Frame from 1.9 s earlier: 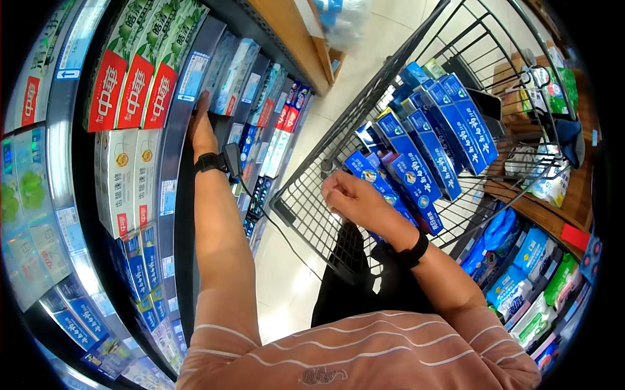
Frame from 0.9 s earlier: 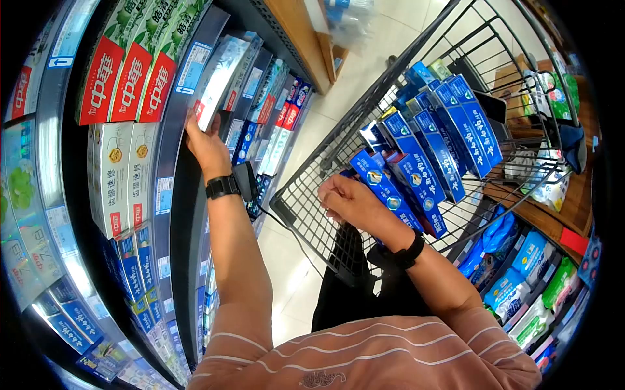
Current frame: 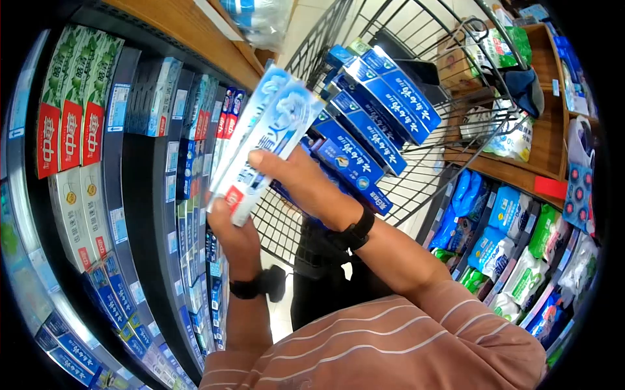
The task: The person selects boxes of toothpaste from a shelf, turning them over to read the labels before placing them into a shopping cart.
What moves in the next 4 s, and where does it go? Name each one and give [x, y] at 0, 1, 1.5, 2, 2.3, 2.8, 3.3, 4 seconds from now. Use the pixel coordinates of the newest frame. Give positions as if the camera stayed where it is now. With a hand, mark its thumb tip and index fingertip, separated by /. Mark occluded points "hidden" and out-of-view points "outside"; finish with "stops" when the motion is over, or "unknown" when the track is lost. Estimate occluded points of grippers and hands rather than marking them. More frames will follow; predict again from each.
pair of light blue toothpaste boxes: [262, 144] [376, 143] [386, 130] [387, 128] [382, 125] [392, 120] stops
bunch of light blue toothpaste boxes: [159, 96] [159, 96] [159, 96] [164, 95] [163, 91] [162, 90] [156, 109] [301, 142]
left hand: [215, 198]/[219, 173] [268, 185]/[270, 173] [161, 180]/[160, 175] [153, 124]/[126, 127] [176, 113]/[142, 106] [169, 116]/[140, 112] [161, 132]/[137, 131] [312, 196]/[314, 187]
right hand: [253, 158]/[249, 135] [385, 145]/[383, 124] [397, 140]/[401, 124] [403, 146]/[413, 122] [387, 154]/[394, 128] [363, 162]/[368, 138] [347, 168]/[349, 142] [349, 186]/[355, 142]

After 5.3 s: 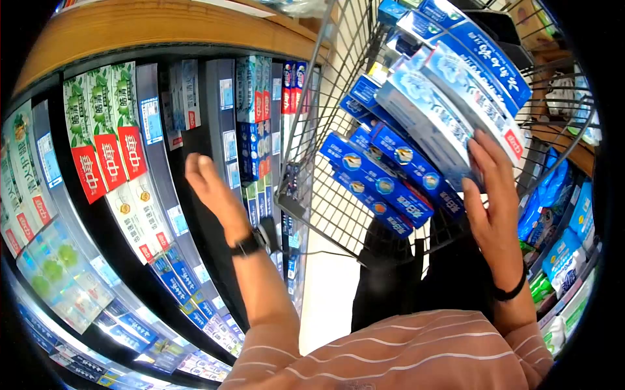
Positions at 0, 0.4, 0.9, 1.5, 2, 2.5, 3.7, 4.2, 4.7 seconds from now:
bunch of light blue toothpaste boxes: [430, 125] [435, 117] [444, 113] stops
white and blue toothpaste box: hidden hidden hidden hidden hidden [196, 139] [211, 191] [275, 226] [414, 179]
long light blue toothpaste box: hidden hidden hidden hidden hidden [185, 118] [192, 156] [254, 149] [373, 105]
left hand: [203, 158]/[196, 152] [163, 118]/[161, 122] [164, 115]/[168, 116] [162, 109]/[164, 109] [159, 104]/[156, 105] [175, 122]/[167, 124] [200, 187]/[210, 181] [266, 246]/[277, 212] [429, 227]/[403, 180]
right hand: [471, 183]/[472, 144] [440, 190]/[436, 157] [415, 176]/[412, 153] [404, 173]/[404, 155] [406, 166]/[404, 153] [396, 176]/[393, 155] [315, 218]/[315, 197] [372, 215]/[370, 186] [431, 210]/[440, 155]

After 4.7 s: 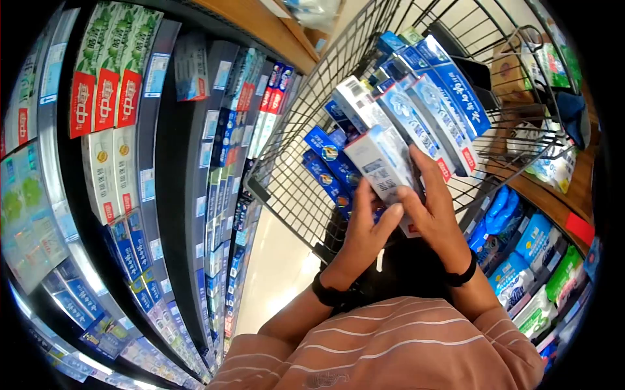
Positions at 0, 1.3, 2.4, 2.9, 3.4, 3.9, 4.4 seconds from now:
white and blue toothpaste box: [383, 175] [382, 194] stops
long light blue toothpaste box: [363, 109] [389, 132] [397, 163] stops
pale blue toothpaste box with red logo: [191, 68] [195, 81] [486, 142] [455, 159] [425, 316] [438, 213] hidden
black wire shopping cart: [395, 127] [395, 127] [395, 127] [395, 127] [395, 127] [431, 119] [429, 113]
left hand: [396, 209]/[376, 173] [194, 99]/[203, 100] [376, 251]/[358, 223] [292, 332]/[291, 317] [375, 340]/[376, 306] [443, 217]/[429, 196] [389, 260]/[366, 249]
right hand: [399, 193]/[411, 153] [420, 184]/[435, 153] [482, 144]/[468, 137] [450, 193]/[455, 177] [422, 328]/[426, 287] [490, 230]/[495, 202] [501, 194]/[504, 190]

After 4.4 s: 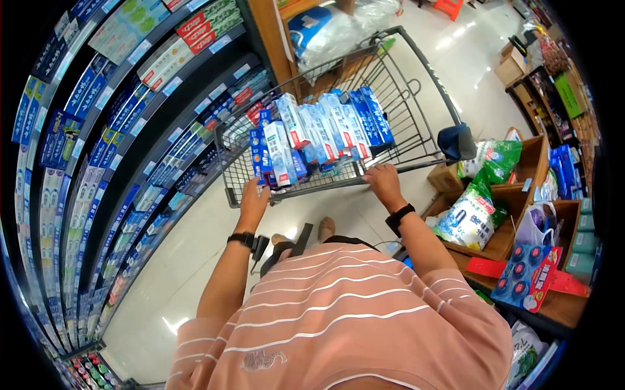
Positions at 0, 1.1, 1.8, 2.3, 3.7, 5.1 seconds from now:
white and blue toothpaste box: [279, 153] [279, 153] [301, 155] [269, 150] [239, 107] [237, 100]
left hand: [268, 189]/[257, 177] [254, 203]/[246, 198] [231, 144]/[233, 144] [254, 116]/[266, 116] [214, 137]/[220, 120] [228, 136]/[213, 103]
right hand: [365, 177]/[368, 175] [385, 176]/[390, 172] [303, 174]/[320, 170] [278, 159]/[283, 163] [270, 75]/[251, 77] [225, 114]/[229, 104]

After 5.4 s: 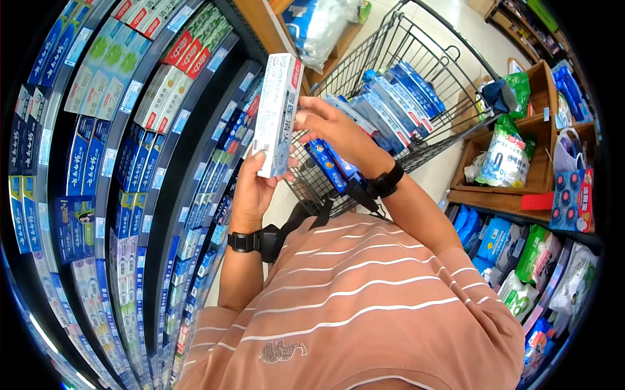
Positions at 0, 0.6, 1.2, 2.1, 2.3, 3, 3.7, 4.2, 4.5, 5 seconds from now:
white and blue toothpaste box: [277, 115] [288, 125] [293, 134] [260, 156] [261, 157] [275, 143] [271, 136] [263, 111] [256, 107] [253, 104]
left hand: [262, 151]/[276, 131] [255, 150]/[291, 143] [275, 150]/[289, 144] [256, 169]/[264, 166] [260, 171]/[267, 165] [272, 154]/[275, 150] [226, 122]/[239, 123] [230, 118]/[238, 116] stops
right hand: [300, 116]/[291, 107] [307, 113]/[294, 114] [307, 119]/[300, 124] [287, 189]/[284, 182] [294, 186]/[288, 181] [319, 157]/[308, 149] [313, 137]/[304, 136] [296, 89]/[296, 96] [285, 82]/[286, 89] [281, 79]/[283, 82]

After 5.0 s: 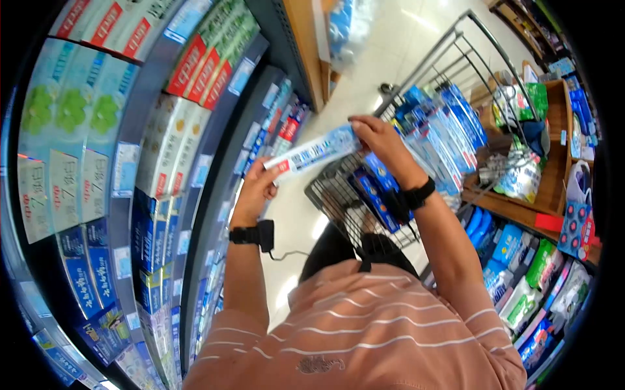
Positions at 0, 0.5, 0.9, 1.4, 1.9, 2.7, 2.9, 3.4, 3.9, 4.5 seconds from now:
white and blue toothpaste box: [312, 154] [288, 123] [279, 105] [257, 88] [259, 87] [267, 89] stops
long light blue toothpaste box: [404, 155] [404, 155] [404, 155] [404, 155] [404, 155] [404, 155] [405, 158] [413, 155] [427, 164] [401, 171]
left hand: [276, 166]/[277, 160] [261, 147]/[262, 140] [258, 129]/[255, 125] [243, 110]/[243, 112] [252, 113]/[238, 108] [358, 144]/[350, 128] [388, 137]/[371, 124] [396, 132]/[384, 121] [394, 149]/[385, 141] [390, 195]/[384, 172]
right hand: [355, 124]/[349, 122] [326, 112]/[327, 95] [323, 123]/[323, 113] [339, 136]/[338, 128] [342, 145]/[341, 139] [435, 184]/[438, 176] [429, 186]/[432, 179] [441, 180]/[440, 175] [453, 190]/[444, 176] [447, 184]/[433, 168]

